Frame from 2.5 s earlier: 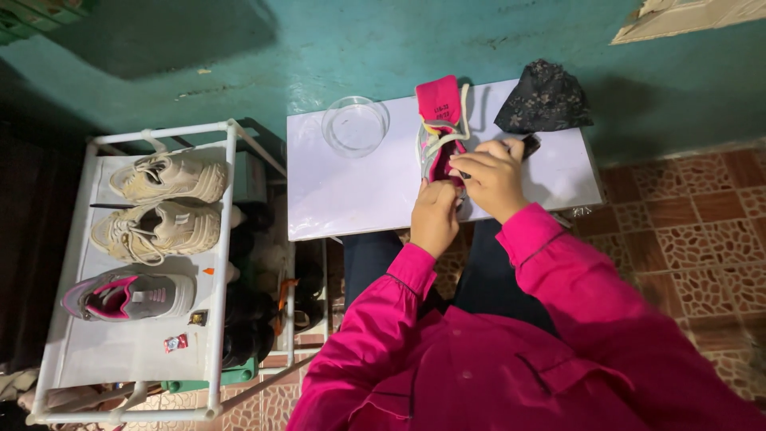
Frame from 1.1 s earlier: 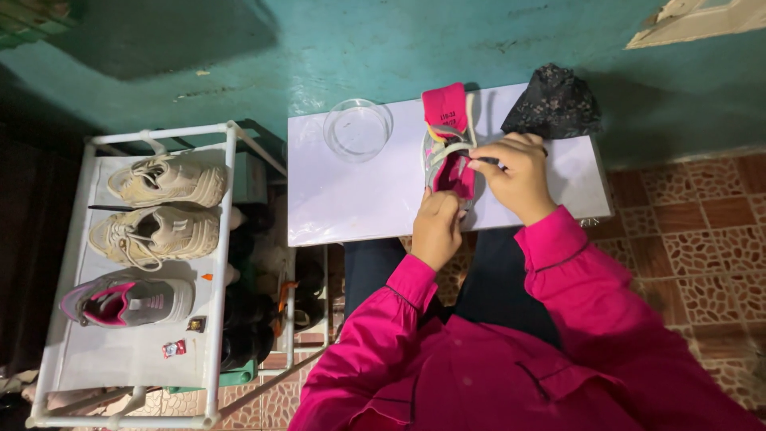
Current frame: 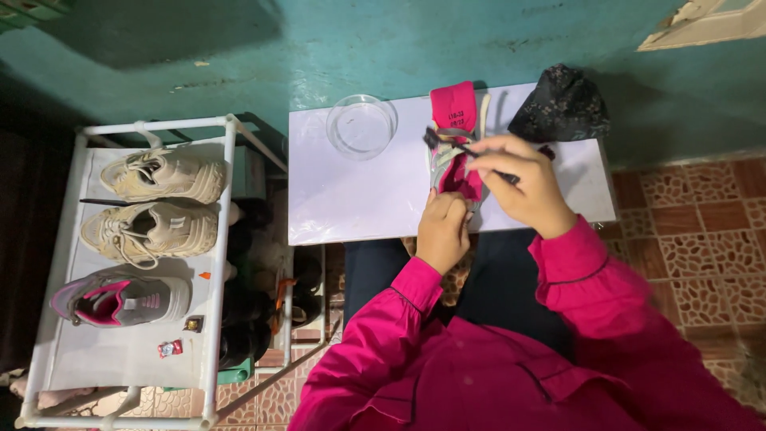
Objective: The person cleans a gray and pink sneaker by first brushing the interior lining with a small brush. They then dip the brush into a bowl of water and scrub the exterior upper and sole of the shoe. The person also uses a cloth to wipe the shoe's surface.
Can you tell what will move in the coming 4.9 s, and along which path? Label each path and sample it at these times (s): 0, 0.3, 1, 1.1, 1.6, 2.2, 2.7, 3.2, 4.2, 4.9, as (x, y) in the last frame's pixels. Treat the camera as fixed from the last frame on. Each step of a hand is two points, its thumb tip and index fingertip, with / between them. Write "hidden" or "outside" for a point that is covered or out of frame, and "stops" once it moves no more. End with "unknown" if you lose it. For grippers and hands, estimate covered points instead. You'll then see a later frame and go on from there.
gray and pink sneaker: (454, 164) (454, 165) (455, 164) (455, 164) (455, 165) (462, 164) (461, 166) (458, 167) (459, 171) (473, 174)
black toothbrush: (469, 152) (471, 158) (473, 151) (465, 164) (487, 154) (645, 118) (529, 93) (504, 86) (508, 107) (502, 139)
left hand: (471, 209)/(469, 207) (471, 210)/(468, 206) (473, 210)/(468, 207) (473, 210)/(469, 207) (472, 211)/(468, 207) (461, 179)/(450, 145) (450, 149)/(451, 142) (443, 144)/(440, 140) (441, 140)/(443, 137) (471, 165)/(483, 137)
right hand: (480, 166)/(470, 164) (476, 173)/(470, 170) (478, 165)/(472, 161) (470, 177)/(465, 174) (501, 168)/(495, 166) (650, 125)/(638, 116) (501, 85)/(502, 74) (454, 143)/(464, 107) (490, 143)/(475, 138) (484, 166)/(475, 153)

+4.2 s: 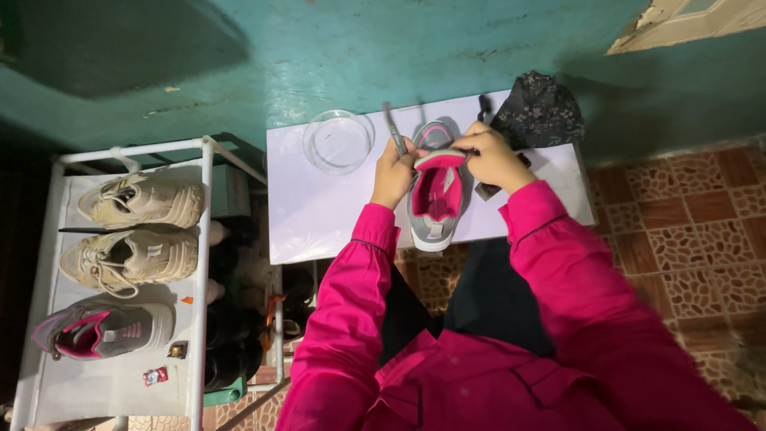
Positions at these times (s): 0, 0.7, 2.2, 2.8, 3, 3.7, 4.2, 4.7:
gray and pink sneaker: (436, 183) (446, 189) (436, 188) (436, 190) (435, 184) (438, 178) (422, 179) (420, 180)
black toothbrush: (481, 117) (475, 150) (478, 129) (484, 122) (452, 136) (544, 164) (523, 143) (472, 206)
left hand: (415, 154)/(417, 150) (442, 181)/(451, 154) (413, 185)/(412, 181) (408, 184)/(407, 178) (422, 190)/(417, 179) (457, 227)/(454, 218) (395, 214)/(396, 201) (400, 208)/(401, 207)
right hand: (465, 154)/(451, 149) (459, 178)/(449, 166) (453, 176)/(438, 177) (468, 171)/(460, 181) (436, 199)/(427, 188) (516, 165)/(513, 148) (543, 178)/(547, 147) (484, 230)/(478, 217)

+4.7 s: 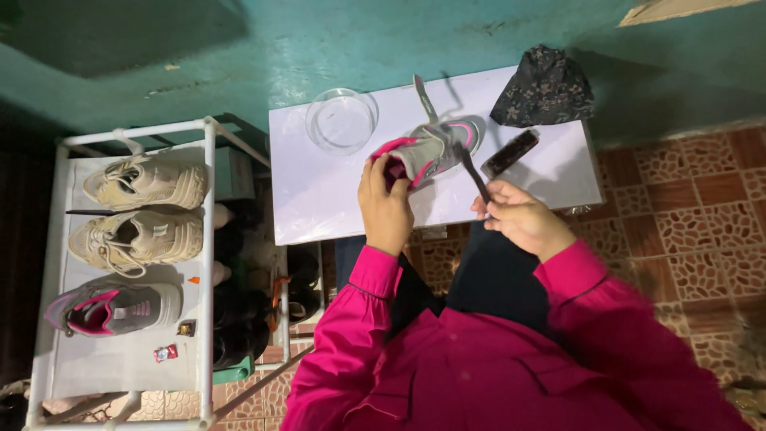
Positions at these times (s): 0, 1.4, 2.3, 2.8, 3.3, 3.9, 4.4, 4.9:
gray and pink sneaker: (425, 154) (427, 164) (449, 154) stops
black toothbrush: (478, 182) (527, 126) (310, 116) (360, 107) (366, 103) (361, 105) (362, 106) (368, 104)
left hand: (405, 184)/(406, 182) (388, 141)/(388, 137) (401, 153)/(392, 151) stops
right hand: (489, 206)/(483, 193) (547, 123)/(548, 116) (333, 112)/(322, 109) (373, 115)/(366, 106) (375, 115)/(373, 100) (374, 117)/(368, 107) (380, 111)/(372, 105) (383, 112)/(377, 102)

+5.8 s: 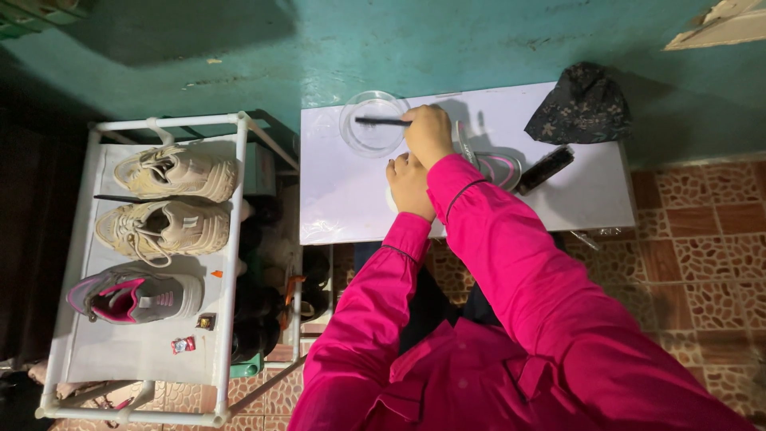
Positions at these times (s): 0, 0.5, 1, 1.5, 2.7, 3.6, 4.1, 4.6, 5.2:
black toothbrush: (396, 122) (392, 123) (381, 119) (375, 122) (375, 126) (375, 133) (375, 131) (375, 130) (374, 124)
right hand: (411, 124)/(402, 117) (408, 129)/(396, 122) (401, 121)/(387, 113) (392, 119)/(379, 120) (391, 128)/(385, 132) (392, 130)/(384, 137) (392, 129)/(385, 136) (394, 132)/(384, 135) (405, 136)/(385, 125)

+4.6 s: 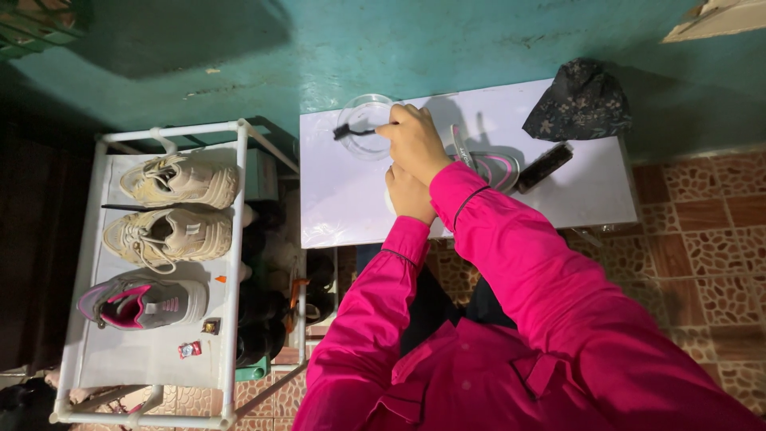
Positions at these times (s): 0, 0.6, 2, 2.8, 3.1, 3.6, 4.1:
gray and pink sneaker: (483, 169) (479, 175) (452, 164) (451, 179) (451, 183) (451, 187) (452, 190)
black toothbrush: (371, 132) (367, 126) (503, 160) (519, 168) (513, 173) stops
left hand: (430, 168)/(421, 160) (430, 173)/(427, 152) (453, 180)/(441, 180) (473, 211)/(458, 219) (476, 216)/(461, 223) (474, 219)/(462, 229) (469, 223)/(461, 235)
right hand: (390, 133)/(380, 136) (398, 137)/(378, 126) (521, 184)/(506, 162) (549, 191)/(530, 173) (537, 193)/(520, 176) (543, 187)/(521, 173) (546, 196)/(521, 181)

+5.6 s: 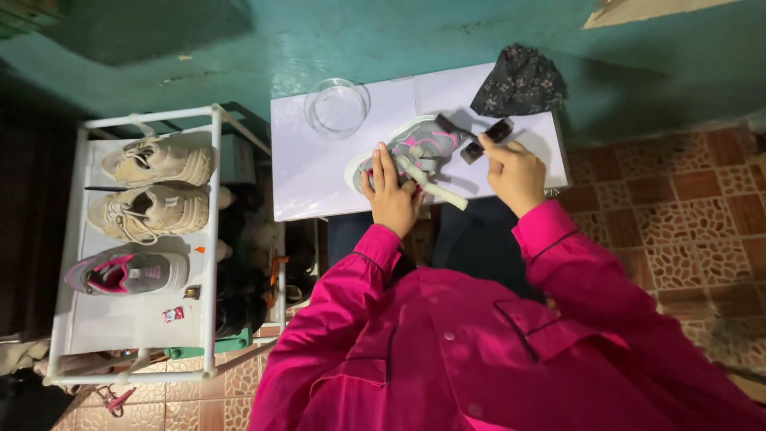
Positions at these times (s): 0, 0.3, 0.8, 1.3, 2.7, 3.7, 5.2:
black toothbrush: (472, 136) (456, 149) (451, 146) (467, 131) (480, 126) (449, 127) (433, 126)
right hand: (493, 155)/(479, 138) (478, 164)/(462, 150) (468, 166)/(456, 149) (483, 147)/(476, 132) (494, 144)/(490, 129) (462, 130)/(458, 121) (455, 129)/(443, 123)

